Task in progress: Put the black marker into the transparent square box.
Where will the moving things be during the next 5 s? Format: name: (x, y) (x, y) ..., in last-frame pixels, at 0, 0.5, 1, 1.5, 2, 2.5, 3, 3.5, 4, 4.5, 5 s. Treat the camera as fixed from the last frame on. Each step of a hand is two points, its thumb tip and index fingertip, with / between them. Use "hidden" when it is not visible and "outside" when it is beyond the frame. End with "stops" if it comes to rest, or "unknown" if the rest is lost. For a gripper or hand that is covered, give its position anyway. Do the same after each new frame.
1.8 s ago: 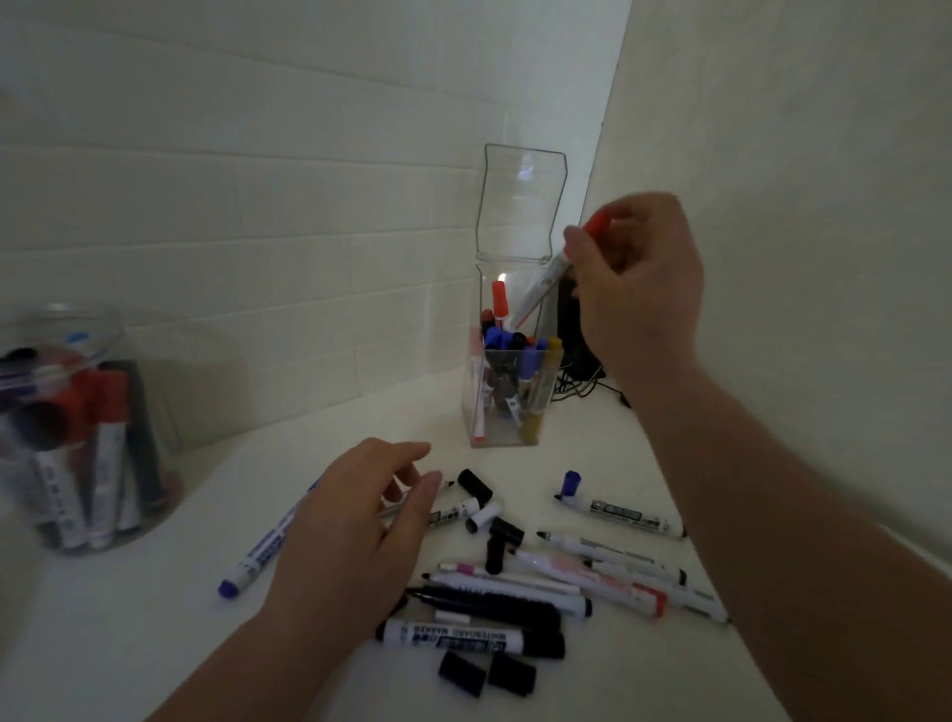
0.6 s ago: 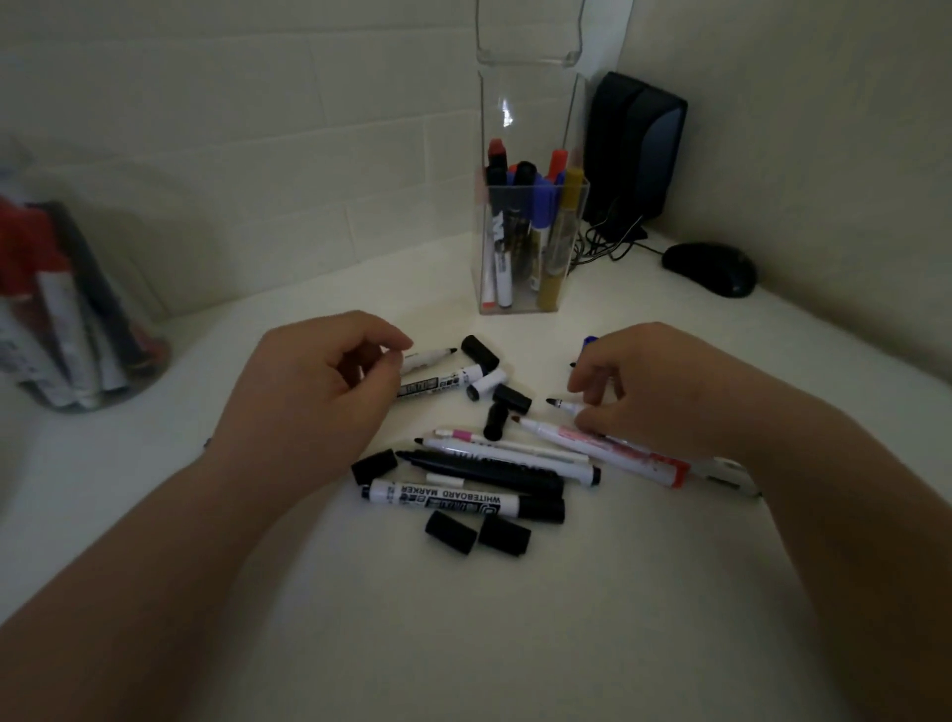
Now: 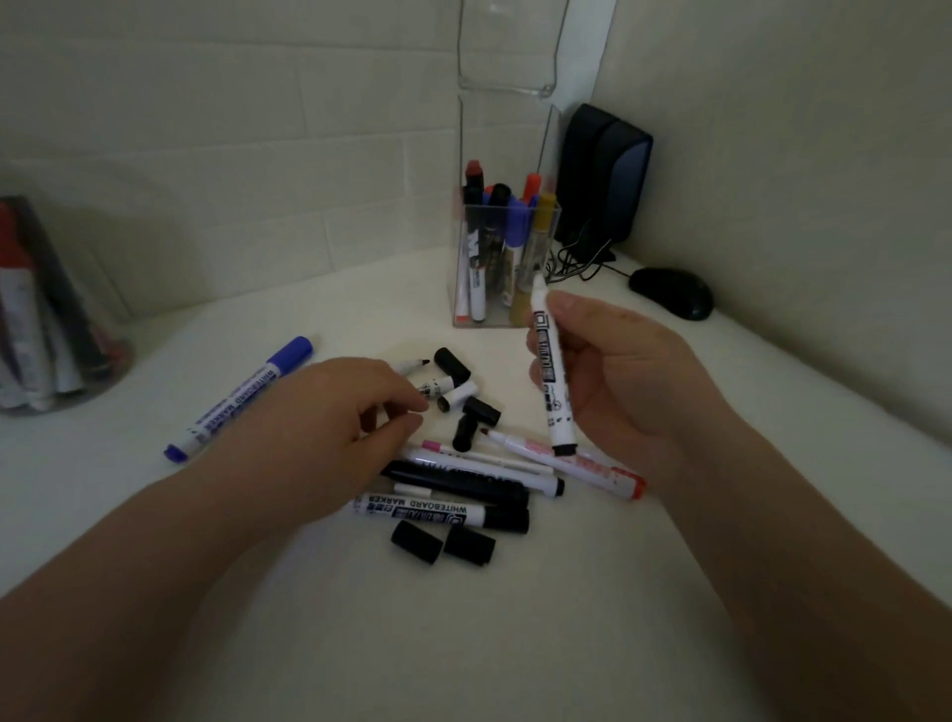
white marker with black label: (553, 366) (554, 402) (514, 432) (489, 461) (477, 455) (467, 404) (453, 399) (487, 313) (509, 101) hidden hidden
black marker cap: (416, 542) (416, 538) (396, 399) (417, 429) (423, 423) (402, 400) (381, 376) (499, 249) (542, 46) hidden hidden
white marker lettered WHITE BOARD: (651, 478) (651, 478) (651, 478) (651, 478) (651, 478) (651, 478) (651, 478) (651, 478) (651, 478) (651, 478) (633, 463)
left hand: (418, 415)/(436, 411) (447, 560)/(458, 531) (409, 426)/(416, 395) (440, 457)/(445, 420) (451, 443)/(468, 432) (401, 365)/(412, 408) (414, 359)/(412, 391) (343, 312)/(361, 305) (410, 373)/(367, 428) (407, 380)/(366, 428) (435, 407)/(402, 440)
right hand: (547, 304)/(527, 307) (525, 346)/(518, 351) (497, 418)/(475, 398) (475, 454)/(449, 440) (464, 466)/(473, 450) (473, 413)/(454, 390) (462, 398)/(460, 416) (477, 325)/(485, 246) (542, 59)/(539, 15) (574, 347)/(576, 348) (630, 472)/(622, 446)

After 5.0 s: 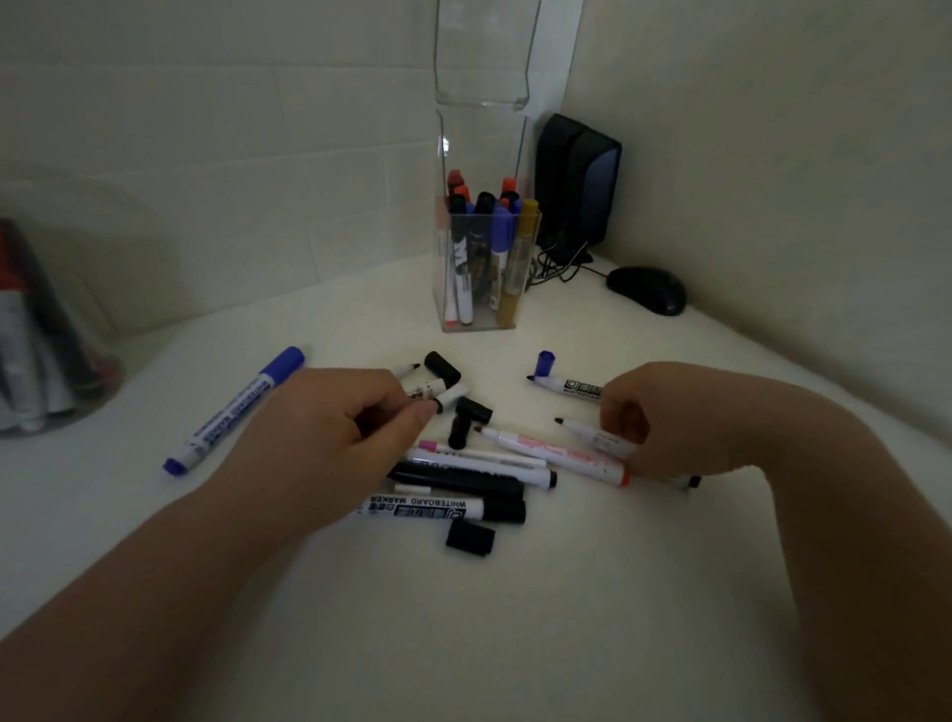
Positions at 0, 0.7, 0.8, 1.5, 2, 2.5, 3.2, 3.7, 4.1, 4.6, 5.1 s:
white marker lettered WHITE BOARD: (622, 450) (532, 393) (526, 391) (506, 426) (511, 444) (521, 440) (592, 413) (607, 451) stops
black marker cap: (470, 537) (464, 500) (454, 466) (425, 413) (424, 431) (438, 424) (354, 385) (407, 405) (388, 362) (397, 367) (411, 393)
white whiteboard marker with black label: (580, 390) (580, 390) (580, 390) (580, 390) (580, 390) (580, 390) (580, 390) (580, 390) (529, 371) (516, 380) (512, 403)
left hand: (433, 405)/(402, 440) (484, 504)/(492, 496) (473, 470)/(487, 467) (465, 427)/(462, 399) (451, 446)/(469, 426) (460, 437)/(468, 431) (380, 394)/(386, 373) (426, 415)/(436, 394) (399, 373)/(422, 358) (413, 382)/(440, 365) (426, 405)/(450, 386)
right hand: (619, 460)/(610, 436) (523, 408)/(486, 343) (512, 394)/(481, 348) (484, 441)/(449, 395) (489, 451)/(480, 445) (487, 459)/(487, 450) (575, 416)/(580, 407) (602, 397)/(593, 380) (582, 390)/(553, 374) (554, 396)/(534, 376) (499, 416)/(495, 379)

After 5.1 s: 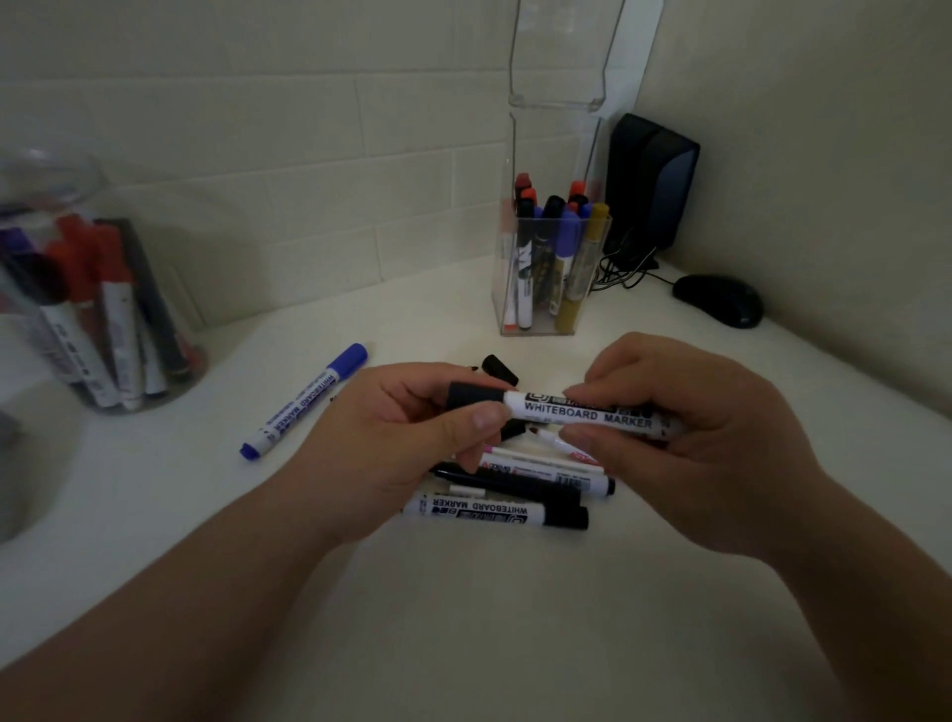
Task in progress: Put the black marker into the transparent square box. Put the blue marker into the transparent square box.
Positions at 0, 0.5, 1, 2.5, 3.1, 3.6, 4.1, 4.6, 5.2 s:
white whiteboard marker with black label: (580, 415) (549, 415) (532, 435) hidden hidden hidden hidden hidden hidden
white marker with blue label: (299, 405) (299, 405) (299, 405) (299, 405) (319, 372) (428, 368) (478, 418) (469, 429) (434, 369)
long blue marker cap: (350, 360) (350, 360) (350, 360) (350, 360) (349, 354) (473, 350) (544, 395) (539, 406) (653, 390)
left hand: (492, 412)/(515, 393) (500, 402)/(506, 407) (468, 339)/(464, 421) (119, 229)/(179, 288) (346, 353)/(334, 358) (466, 367)/(481, 373) (515, 426)/(532, 421) (516, 431)/(525, 419) (456, 366)/(462, 371)
right hand: (565, 427)/(562, 390) (568, 417)/(557, 433) (533, 427)/(505, 462) (578, 350)/(571, 354) (559, 427)/(553, 432) (534, 410)/(521, 411) (552, 392)/(536, 385) (538, 404)/(523, 403) (643, 397)/(648, 386)

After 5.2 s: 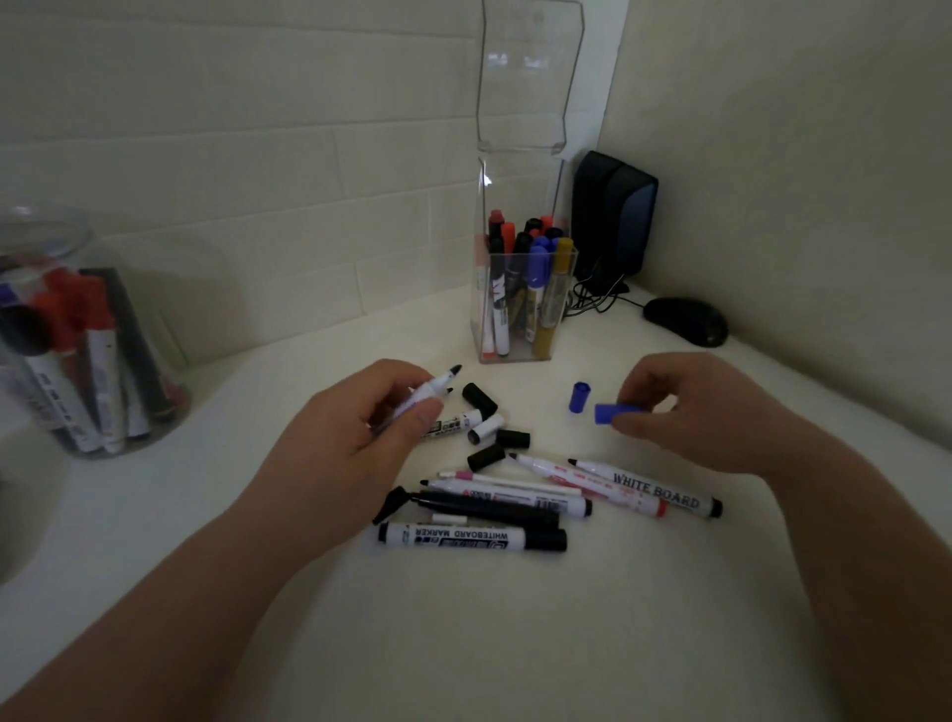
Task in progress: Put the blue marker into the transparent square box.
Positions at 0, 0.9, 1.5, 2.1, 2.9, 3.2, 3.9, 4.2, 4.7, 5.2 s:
white marker with blue label: (411, 403) (311, 341) (427, 427) (442, 441) (440, 438) (442, 443) (445, 446) (434, 465) (432, 467) (434, 441)
long blue marker cap: (619, 414) (585, 440) stops
short blue marker cap: (579, 396) (577, 395) (560, 375) (539, 413) (541, 398) (507, 421) (498, 433) (497, 459) (494, 458) (449, 348)
left hand: (433, 399)/(438, 403) (320, 314)/(348, 325) (463, 419)/(483, 403) (479, 437)/(490, 411) (476, 433)/(490, 405) (480, 439)/(493, 418) (479, 442)/(492, 401) (471, 467)/(486, 457) (469, 463)/(490, 443) (434, 389)/(459, 355)
right hand: (615, 419)/(619, 408) (561, 397)/(565, 387) (564, 345)/(525, 356) (538, 425)/(520, 408) (556, 400)/(561, 374) (521, 433)/(515, 402) (497, 405)/(511, 431) (493, 469)/(479, 470) (475, 458)/(467, 478) (502, 405)/(490, 398)

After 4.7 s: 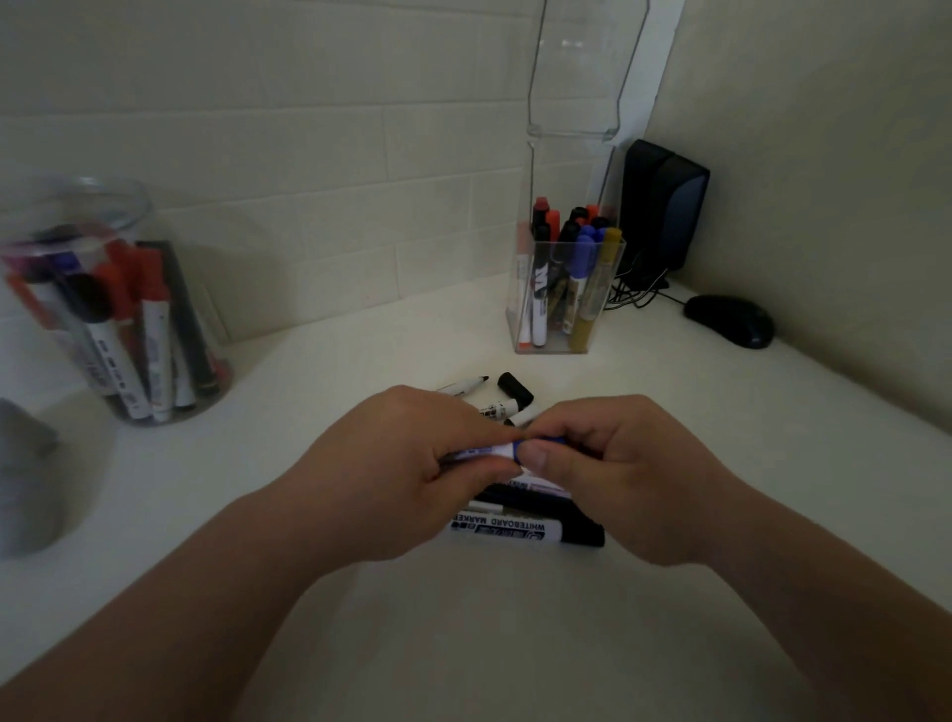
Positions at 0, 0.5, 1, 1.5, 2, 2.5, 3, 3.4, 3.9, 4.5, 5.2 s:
white marker with blue label: (476, 453) (479, 428) (502, 445) (601, 134) hidden hidden hidden hidden hidden hidden hidden
long blue marker cap: (628, 435) (628, 435) (628, 435) (628, 435) (628, 435) (628, 435) (628, 435) (622, 419) (612, 394) (625, 389) (609, 413)
short blue marker cap: (538, 448) (496, 334) (549, 355) (666, 51) (598, 153) (555, 217) stops
slim white marker with black end: (457, 389) (457, 389) (457, 389) (457, 389) (457, 389) (457, 389) (457, 389) (436, 391) (430, 346) (516, 411) (510, 429)
left hand: (516, 452)/(535, 432) (480, 375)/(506, 342) (526, 417)/(532, 389) (394, 390)/(423, 404) (369, 322)/(380, 393) (388, 325)/(389, 387) (413, 380)/(411, 368) (417, 393)/(418, 393) (432, 361)/(444, 350) (514, 425)/(537, 403) (520, 430)/(541, 414)
right hand: (520, 446)/(510, 466) (549, 394)/(537, 387) (542, 387)/(555, 330) (649, 60)/(671, 27) (549, 185)/(568, 217) (601, 383)/(601, 390) (627, 412)/(618, 397) (618, 420)/(606, 401) (620, 389)/(606, 373) (605, 407)/(606, 381) (604, 433)/(589, 393)

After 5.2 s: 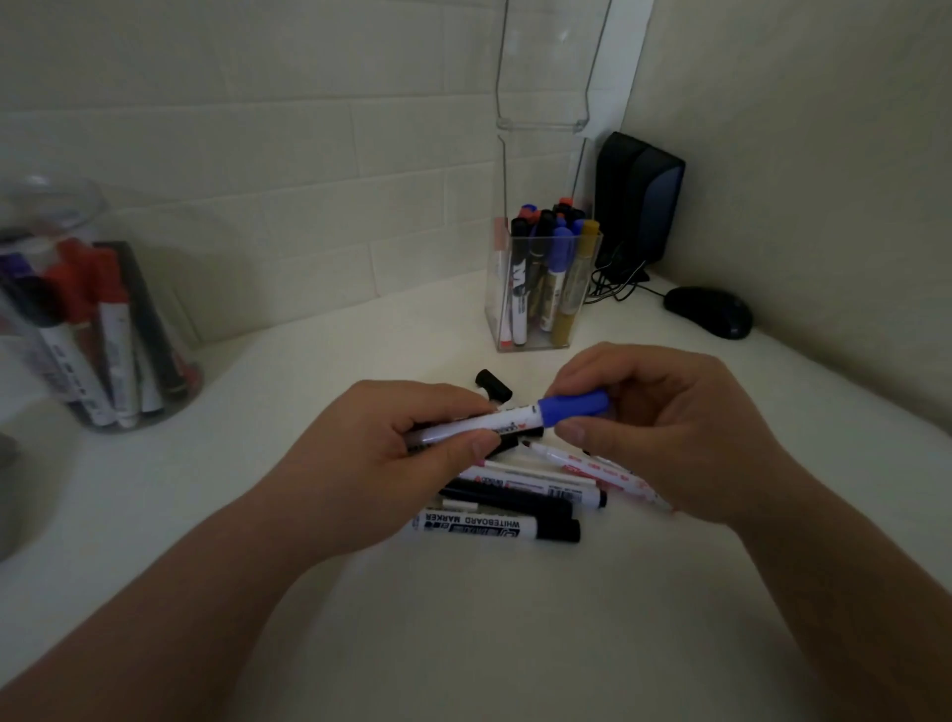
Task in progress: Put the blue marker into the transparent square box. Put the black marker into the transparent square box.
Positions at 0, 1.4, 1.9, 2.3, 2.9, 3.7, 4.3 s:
long blue marker cap: (574, 406) (528, 422) (519, 462) (524, 415) (412, 386) (416, 403) (416, 403)
slim white marker with black end: (476, 426) (480, 441) (453, 462) (455, 428) (361, 402) (357, 426) (357, 426)
white marker with black printed label: (422, 418) (422, 418) (422, 418) (422, 418) (422, 418) (422, 418) (391, 331)
left hand: (488, 426)/(510, 409) (527, 446)/(525, 445) (493, 470)/(503, 453) (502, 415)/(501, 423) (384, 374)/(385, 366) (391, 404)/(393, 401) (377, 329)/(357, 280)
right hand: (572, 427)/(558, 387) (549, 416)/(533, 402) (520, 469)/(504, 450) (528, 413)/(507, 403) (525, 479)/(520, 467) (540, 430)/(533, 424) (538, 392)/(534, 387)

